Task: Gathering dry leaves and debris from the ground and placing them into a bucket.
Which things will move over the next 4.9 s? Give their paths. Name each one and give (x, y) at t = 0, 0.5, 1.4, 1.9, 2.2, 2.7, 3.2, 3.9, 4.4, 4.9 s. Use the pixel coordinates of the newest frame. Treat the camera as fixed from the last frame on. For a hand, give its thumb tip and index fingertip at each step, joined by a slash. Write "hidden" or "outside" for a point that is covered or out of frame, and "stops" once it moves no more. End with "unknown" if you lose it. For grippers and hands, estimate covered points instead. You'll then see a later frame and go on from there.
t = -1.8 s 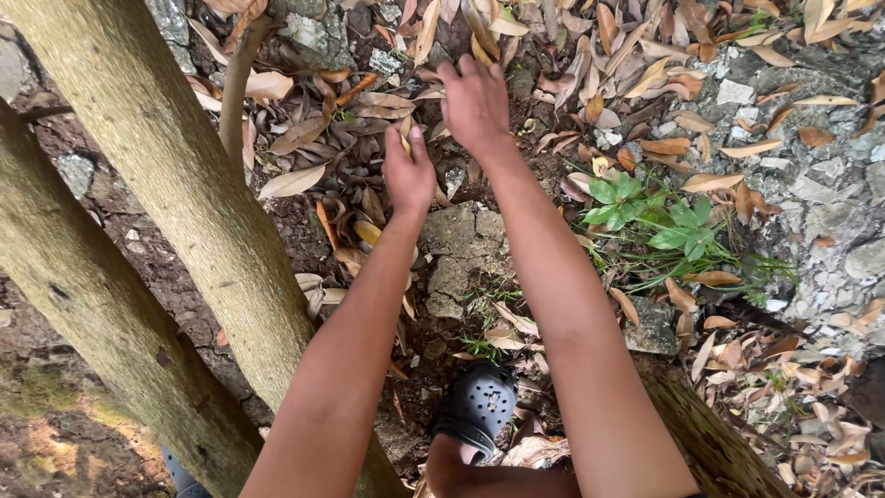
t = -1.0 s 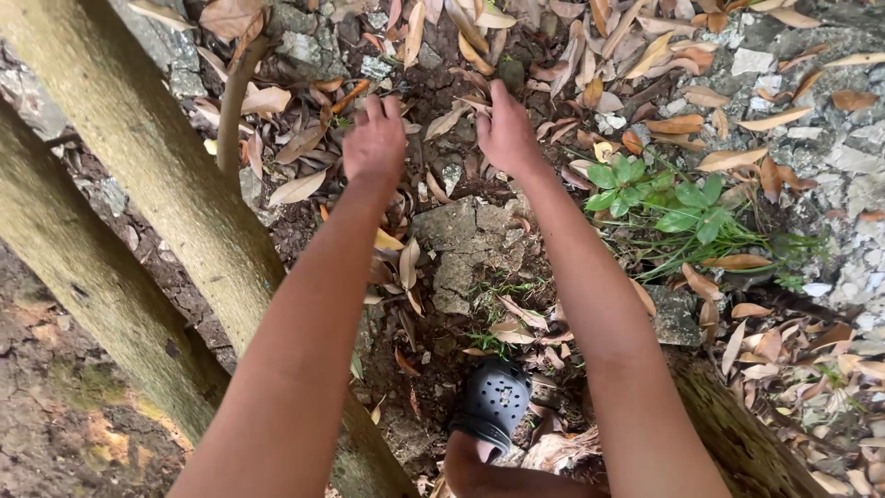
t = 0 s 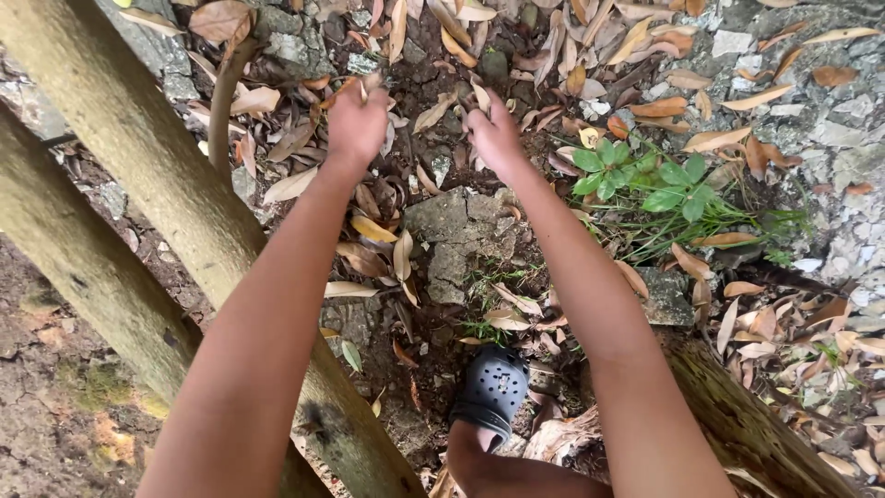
bunch of dry leaves: (368, 87) (366, 145) (340, 246) (351, 252) (359, 249) (356, 258) (360, 269) (371, 202) (391, 194) (403, 207)
bunch of dry leaves: (478, 97) (443, 156) (395, 251) (405, 249) (418, 244) (382, 234) (367, 243) (419, 189) (432, 187) (447, 177)
left hand: (377, 94)/(381, 104) (381, 132)/(399, 147) (338, 229)/(354, 229) (348, 239)/(368, 238) (359, 234)/(371, 234) (358, 252)/(364, 254) (366, 267)/(369, 267) (382, 192)/(377, 190) (407, 186)/(411, 184) (393, 189)/(384, 199)
right hand: (470, 117)/(475, 88) (423, 183)/(431, 157) (417, 258)/(386, 236) (431, 269)/(414, 258) (436, 253)/(422, 228) (391, 241)/(383, 226) (366, 250)/(375, 237) (422, 206)/(424, 181) (421, 215)/(426, 176) (435, 181)/(437, 175)

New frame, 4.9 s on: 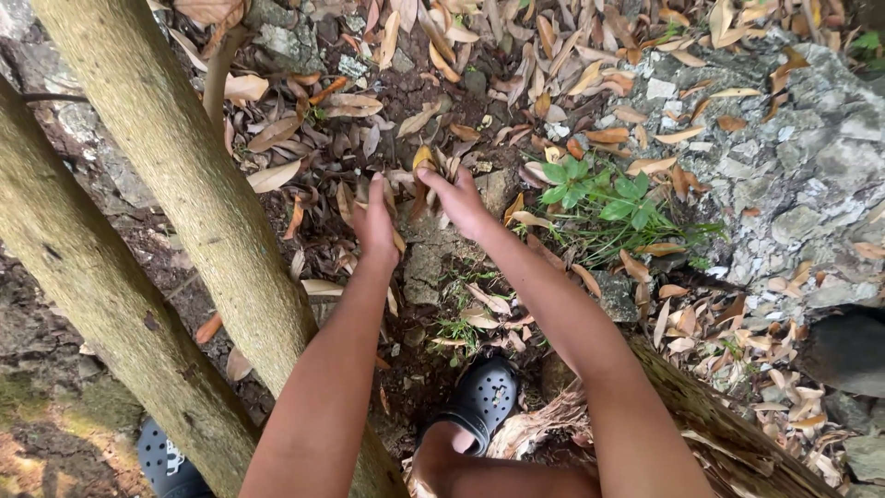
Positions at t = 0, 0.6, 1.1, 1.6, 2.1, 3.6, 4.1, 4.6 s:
bunch of dry leaves: (382, 198) (369, 153) (370, 135) (364, 77) (378, 11) outside outside outside
bunch of dry leaves: (430, 169) (421, 169) (423, 159) (447, 75) outside outside stops
left hand: (375, 178)/(362, 190) (376, 148)/(384, 150) (391, 130)/(397, 126) (383, 87)/(390, 75) (385, 28)/(391, 22) outside outside outside
right hand: (420, 171)/(419, 167) (421, 182)/(419, 171) (416, 177)/(412, 162) (433, 99)/(440, 103) (432, 35)/outside (412, 25)/outside (419, 20)/outside (424, 20)/outside

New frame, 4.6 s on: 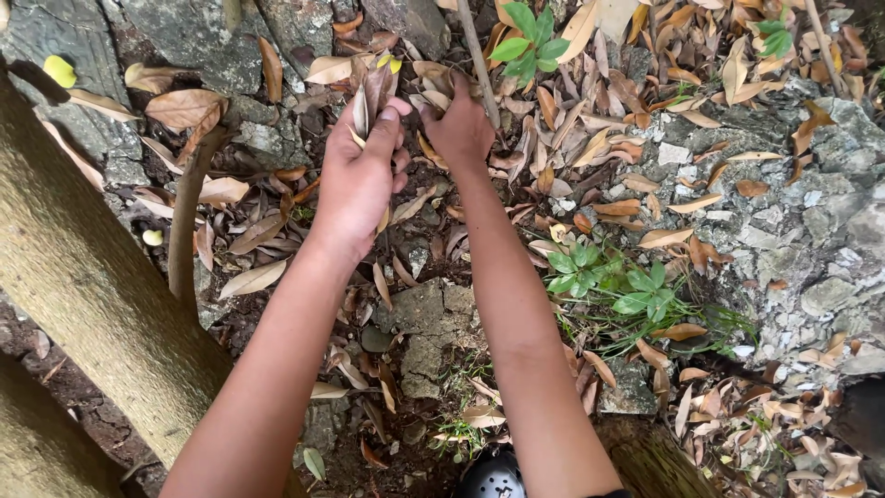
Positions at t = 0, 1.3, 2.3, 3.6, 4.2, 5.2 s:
bunch of dry leaves: (371, 97) (373, 92) (387, 112) (386, 112) (389, 112) (382, 111)
bunch of dry leaves: (434, 87) (504, 150) (565, 121) (544, 154) (592, 125) (670, 145)
left hand: (395, 114)/(407, 102) (396, 112)/(407, 98) (410, 127)/(418, 126) (410, 125)/(416, 127) (410, 126)/(417, 127) (405, 123)/(408, 119)
right hand: (424, 111)/(456, 70) (501, 175)/(502, 146) (556, 138)/(583, 124) (527, 164)/(557, 163) (579, 126)/(590, 121) (652, 145)/(651, 141)

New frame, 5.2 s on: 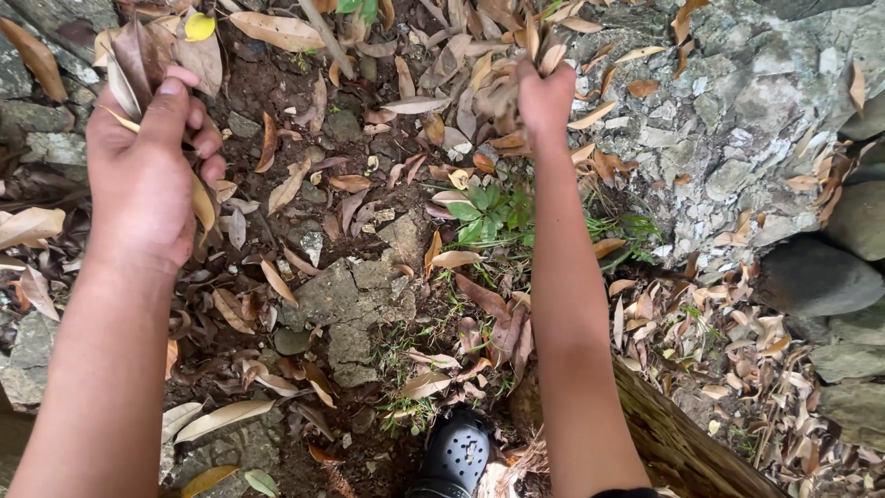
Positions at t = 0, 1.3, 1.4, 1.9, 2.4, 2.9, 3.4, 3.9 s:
bunch of dry leaves: (135, 72) (165, 74) (164, 75) (162, 74) (156, 67) (156, 68) (148, 69) (157, 71)
bunch of dry leaves: (542, 53) (492, 58) (494, 59) (537, 64) (495, 86) (453, 122) (453, 110) (400, 160)
left hand: (178, 82)/(182, 77) (205, 96)/(211, 94) (204, 95)/(213, 93) (202, 90)/(208, 90) (197, 79)/(204, 78) (197, 83)/(208, 79) (187, 76)/(198, 76) (194, 77)/(203, 75)
right hand: (524, 57)/(524, 53) (472, 79)/(515, 69) (475, 83)/(515, 70) (518, 72)/(561, 57) (491, 107)/(504, 85) (437, 158)/(468, 128) (459, 140)/(470, 116) (403, 205)/(408, 141)

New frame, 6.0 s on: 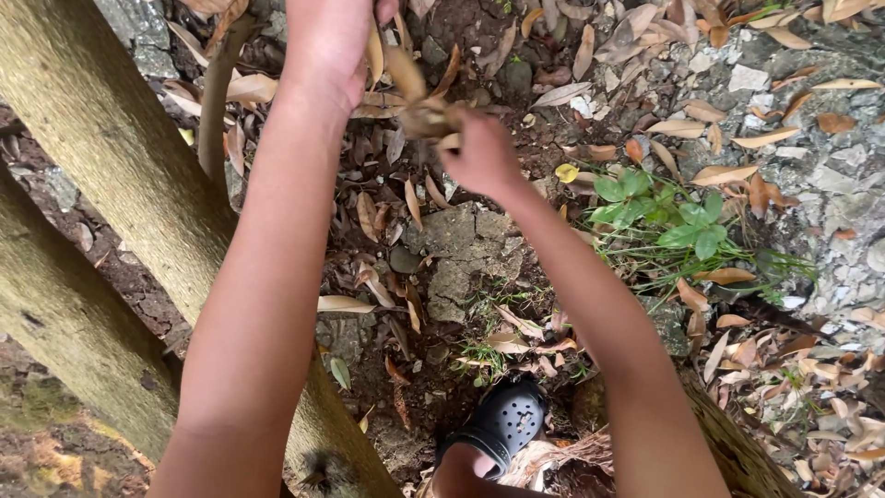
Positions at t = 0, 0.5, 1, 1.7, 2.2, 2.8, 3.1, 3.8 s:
bunch of dry leaves: (379, 39) hidden hidden (324, 129) (338, 143) (352, 128) (366, 104) (387, 63)
bunch of dry leaves: (426, 116) (363, 136) (352, 136) (372, 137) (387, 138) (389, 136) (406, 113) (324, 164)
right hand: (446, 151)/(444, 134) (374, 155)/(376, 128) (362, 162)/(362, 125) (386, 161)/(395, 136) (401, 158)/(412, 135) (401, 159)/(409, 135) (408, 143)/(417, 116) (306, 169)/(322, 114)

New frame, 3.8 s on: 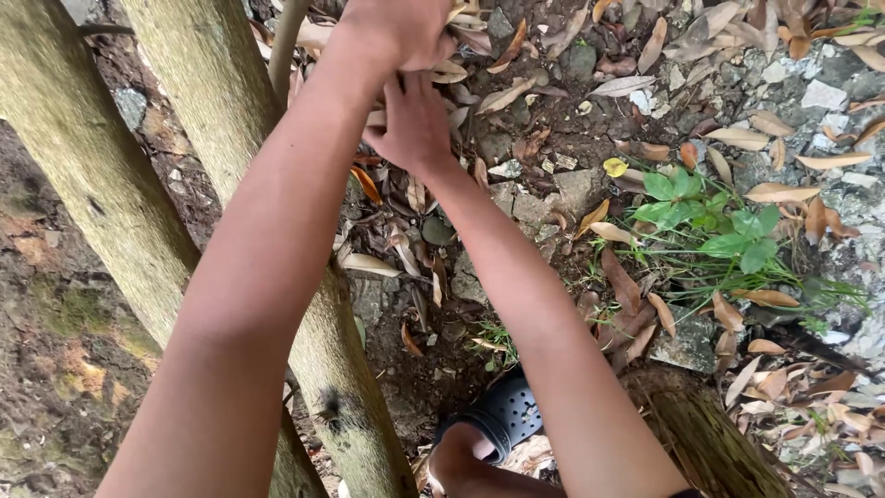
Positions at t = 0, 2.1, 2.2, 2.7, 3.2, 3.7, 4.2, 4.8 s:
bunch of dry leaves: (459, 22) hidden (478, 33) (474, 24) (474, 30) (491, 24) (498, 9) (574, 28)
bunch of dry leaves: (379, 119) (418, 175) (439, 157) (614, 70) (614, 76) (741, 45) (716, 20) (685, 28)
right hand: (361, 122)/(385, 68) (429, 191)/(439, 164) (442, 177)/(451, 153) (606, 93)/(639, 53) (609, 102)/(636, 68) (718, 45)/(734, 48) (687, 33)/(725, 33) (663, 56)/(706, 34)

